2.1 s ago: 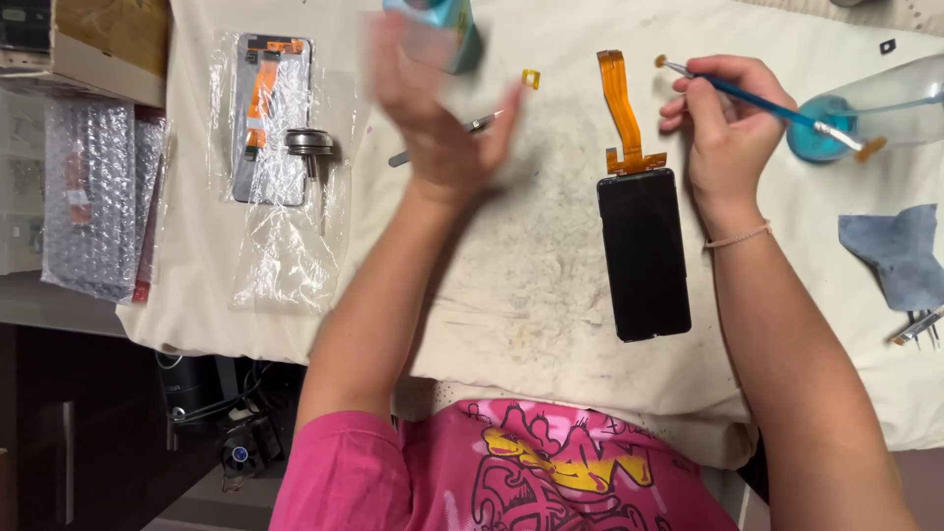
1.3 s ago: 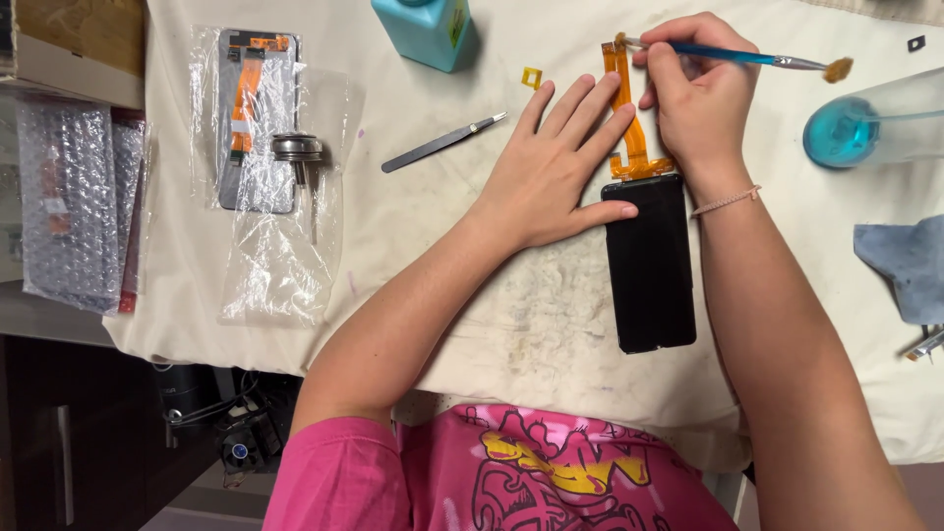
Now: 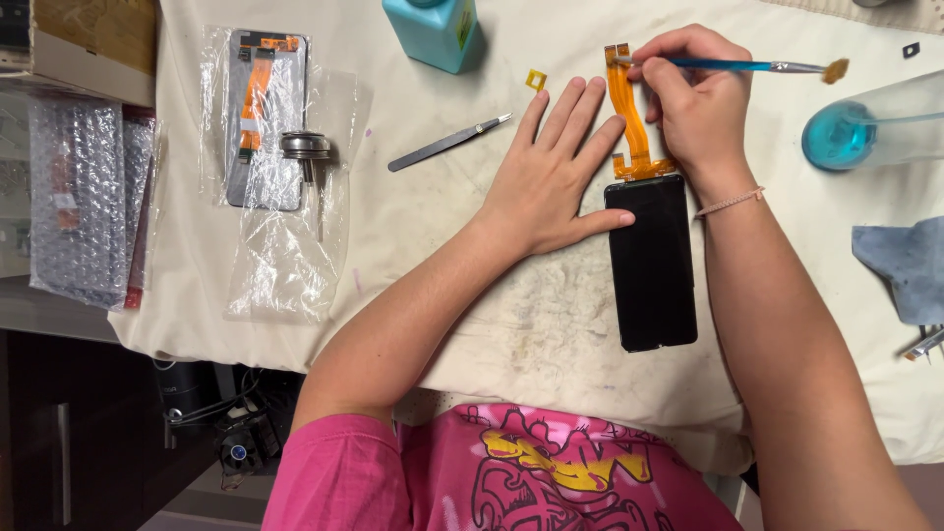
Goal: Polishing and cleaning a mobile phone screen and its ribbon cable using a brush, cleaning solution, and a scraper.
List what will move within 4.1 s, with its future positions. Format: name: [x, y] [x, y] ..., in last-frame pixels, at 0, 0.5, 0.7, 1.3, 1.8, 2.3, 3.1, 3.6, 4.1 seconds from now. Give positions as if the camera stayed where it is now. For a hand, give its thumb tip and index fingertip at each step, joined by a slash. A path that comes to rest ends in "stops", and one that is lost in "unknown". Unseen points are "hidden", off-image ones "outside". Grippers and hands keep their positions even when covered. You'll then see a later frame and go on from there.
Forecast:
blue double-ended brush: [729, 65] [746, 57] [746, 60] [754, 54] [756, 65] [760, 93] [762, 93] [767, 97] [771, 109]
right hand: [652, 62]/[636, 59] [660, 81]/[642, 85] [659, 74]/[644, 82] [667, 65]/[656, 71] [673, 84]/[655, 93] [675, 112]/[660, 119] [675, 115]/[663, 118] [676, 112]/[665, 120] [685, 125]/[672, 133]

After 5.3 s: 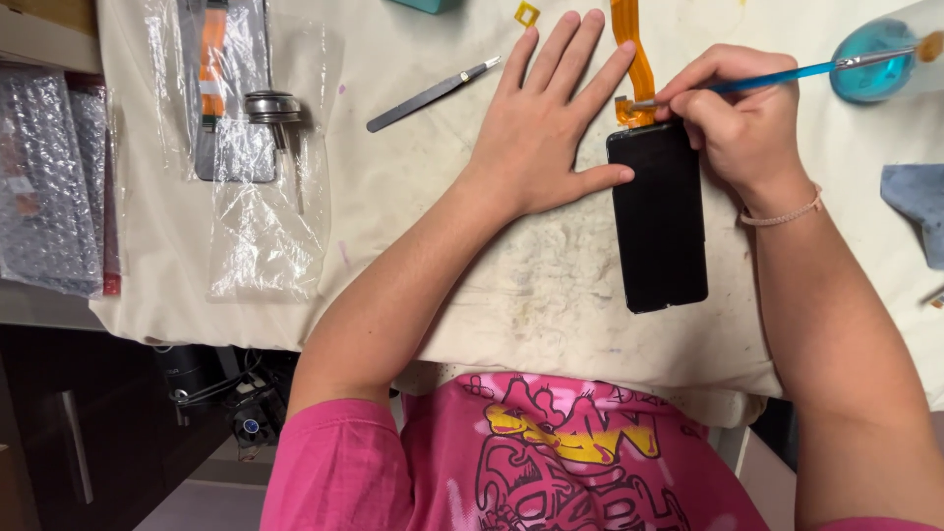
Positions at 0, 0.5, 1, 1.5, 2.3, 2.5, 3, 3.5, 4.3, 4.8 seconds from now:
black phone screen with orange ribbon cable: [658, 215] [658, 214] [660, 215] [657, 224] [656, 241] [656, 241] [661, 251] [655, 255] [655, 255] [660, 232]
blue double-ended brush: [782, 77] [803, 60] [837, 50] [804, 136] [815, 120] stops
long black-handled brush: hidden hidden hidden hidden outside outside [929, 267] [904, 179] [846, 225] [862, 173]
left hand: [642, 175]/[631, 45] [644, 177]/[632, 45] [641, 176]/[633, 46] [639, 167]/[624, 26] [574, 96]/[572, 65] [578, 99]/[575, 68] [646, 248]/[654, 149] [642, 216]/[620, 186] [642, 205]/[597, 221] [626, 165]/[607, 127]
right hand: [682, 97]/[662, 96] [713, 97]/[692, 101] [728, 84]/[711, 95] [730, 166]/[777, 209] outside unknown

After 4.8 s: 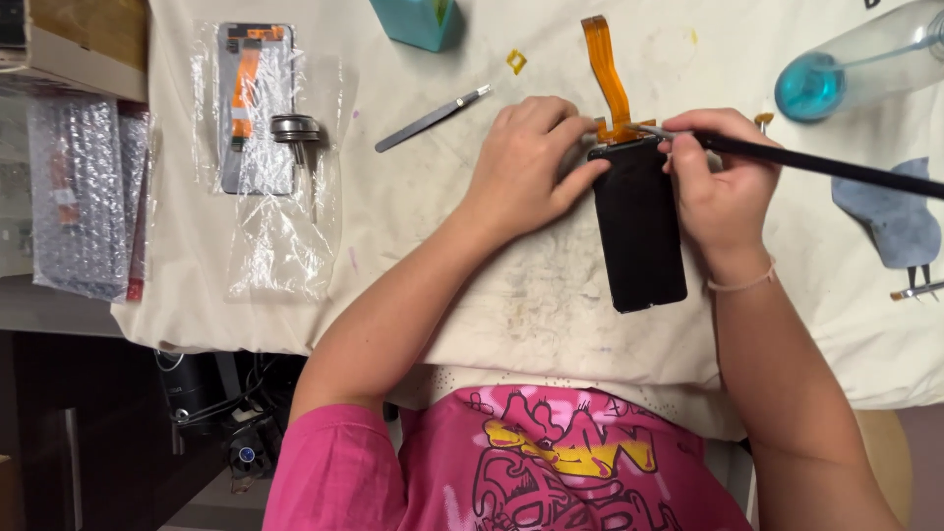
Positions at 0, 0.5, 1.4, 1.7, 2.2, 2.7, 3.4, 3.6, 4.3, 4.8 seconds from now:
long black-handled brush: [804, 162] [772, 192] [792, 171] [808, 148] [803, 159] [806, 160] [790, 177] [787, 181] [776, 161] [767, 94]
left hand: [605, 165]/[588, 135] [600, 185]/[582, 149] [595, 183]/[597, 130] [593, 181]/[597, 134] [594, 180]/[596, 134] [592, 181]/[595, 133] [599, 184]/[591, 122] stops
right hand: [677, 132]/[664, 131] [640, 144]/[620, 139] [653, 141]/[635, 131] [655, 145]/[638, 132] [659, 138]/[641, 127] [671, 140]/[653, 132] [671, 148]/[639, 137] [668, 142]/[638, 136] [657, 113]/[628, 119] [641, 69]/[612, 83]

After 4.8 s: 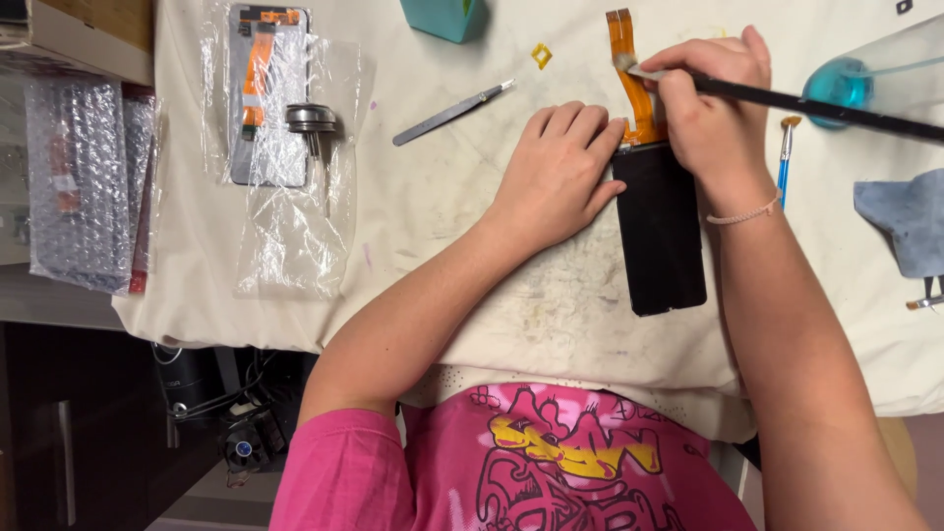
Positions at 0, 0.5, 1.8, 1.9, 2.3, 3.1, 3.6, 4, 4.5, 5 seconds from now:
black phone screen with orange ribbon cable: [659, 226] [659, 230] [658, 228] [658, 227] [658, 229] [661, 227] [657, 230] [658, 232] [661, 231] [640, 171]
blue double-ended brush: [782, 192] [782, 192] [782, 192] [782, 192] [782, 192] [782, 192] [782, 192] [782, 192] [863, 201] [860, 281]
long black-handled brush: [804, 105] [792, 111] [792, 98] [768, 108] [740, 109] [878, 244] outside outside stops
left hand: [624, 190]/[616, 125] [622, 189]/[615, 126] [621, 189]/[624, 127] [622, 188]/[625, 126] [622, 188]/[626, 127] [625, 187]/[623, 117] [637, 211]/[617, 123] [633, 210]/[636, 163] [627, 146]/[618, 155] [582, 90]/[582, 93]
right hand: [673, 74]/[641, 88] [670, 65]/[639, 67] [667, 59]/[640, 65] [666, 56]/[641, 60] [664, 53]/[638, 48] [771, 128]/[783, 90] outside/[911, 238] [815, 239]/[830, 248] [815, 239]/[819, 247] [782, 237]/[795, 243]

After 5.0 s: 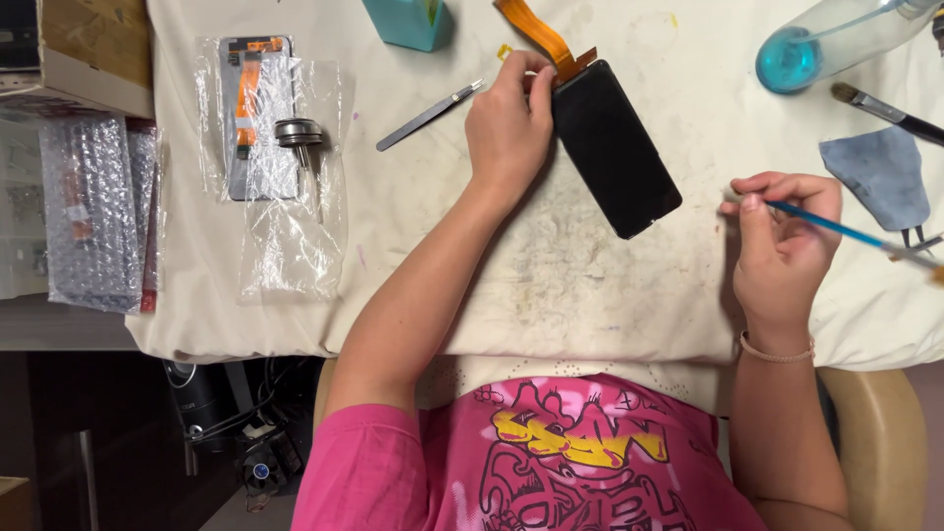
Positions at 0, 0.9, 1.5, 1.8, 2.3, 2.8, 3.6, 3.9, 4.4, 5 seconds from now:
blue double-ended brush: [833, 226] [663, 124] [641, 141] [653, 142] [666, 148] [654, 145] [673, 135] [668, 139] [690, 141] [713, 139]
left hand: [549, 77]/[550, 80] [577, 217]/[579, 115] [568, 230]/[579, 117] [562, 226]/[577, 120] [569, 211]/[563, 132] [581, 183]/[563, 134] [584, 175]/[575, 117] [582, 175]/[575, 120] [590, 171]/[572, 124] [592, 163]/[590, 105]
right hand: [753, 194]/[767, 197] [613, 99]/[615, 99] [598, 110]/[598, 112] [605, 113]/[606, 115] [610, 129]/[611, 131] [614, 117]/[612, 120] [626, 103]/[628, 103] [617, 118]/[620, 117] [631, 127]/[628, 132] [641, 140]/[641, 144]

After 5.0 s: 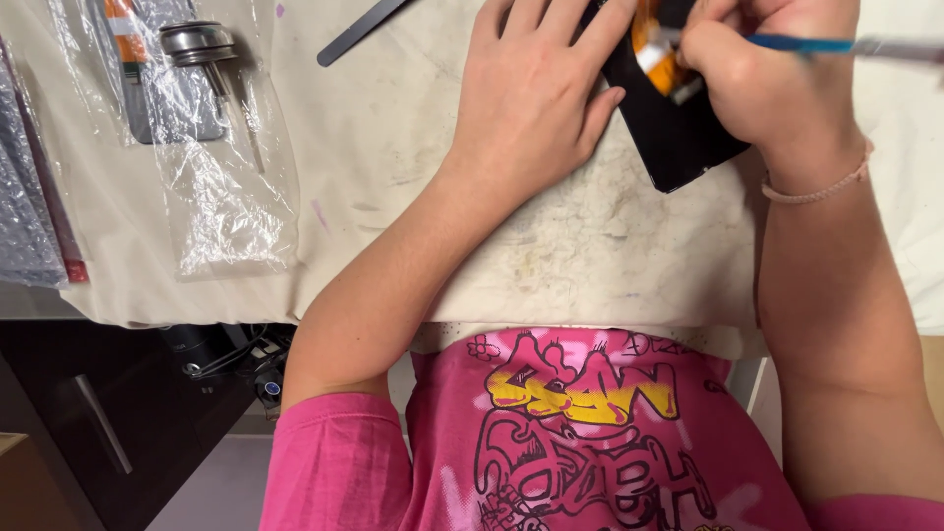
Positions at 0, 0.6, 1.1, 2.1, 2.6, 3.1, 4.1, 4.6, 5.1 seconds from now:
black phone screen with orange ribbon cable: [664, 74] [666, 73] [674, 75] [680, 65] [670, 76] [665, 83] [641, 72] [653, 63] [644, 63]
blue double-ended brush: [804, 44] [804, 54] [855, 44] outside [931, 143] stops
long black-handled brush: hidden hidden hidden outside outside outside [779, 151] [799, 102] [789, 136]
left hand: [620, 88]/outside [632, 112]/[632, 11] [656, 91]/[638, 13] [684, 105]/outside [662, 77]/outside [662, 83]/outside [597, 80]/outside [598, 99]/outside [590, 155]/[604, 16]
right hand: [695, 47]/[694, 56] [692, 69]/[694, 76] [726, 65]/[744, 82] [908, 131]/[920, 212] outside outside [655, 50]/[624, 26] outside [657, 39]/[654, 31]

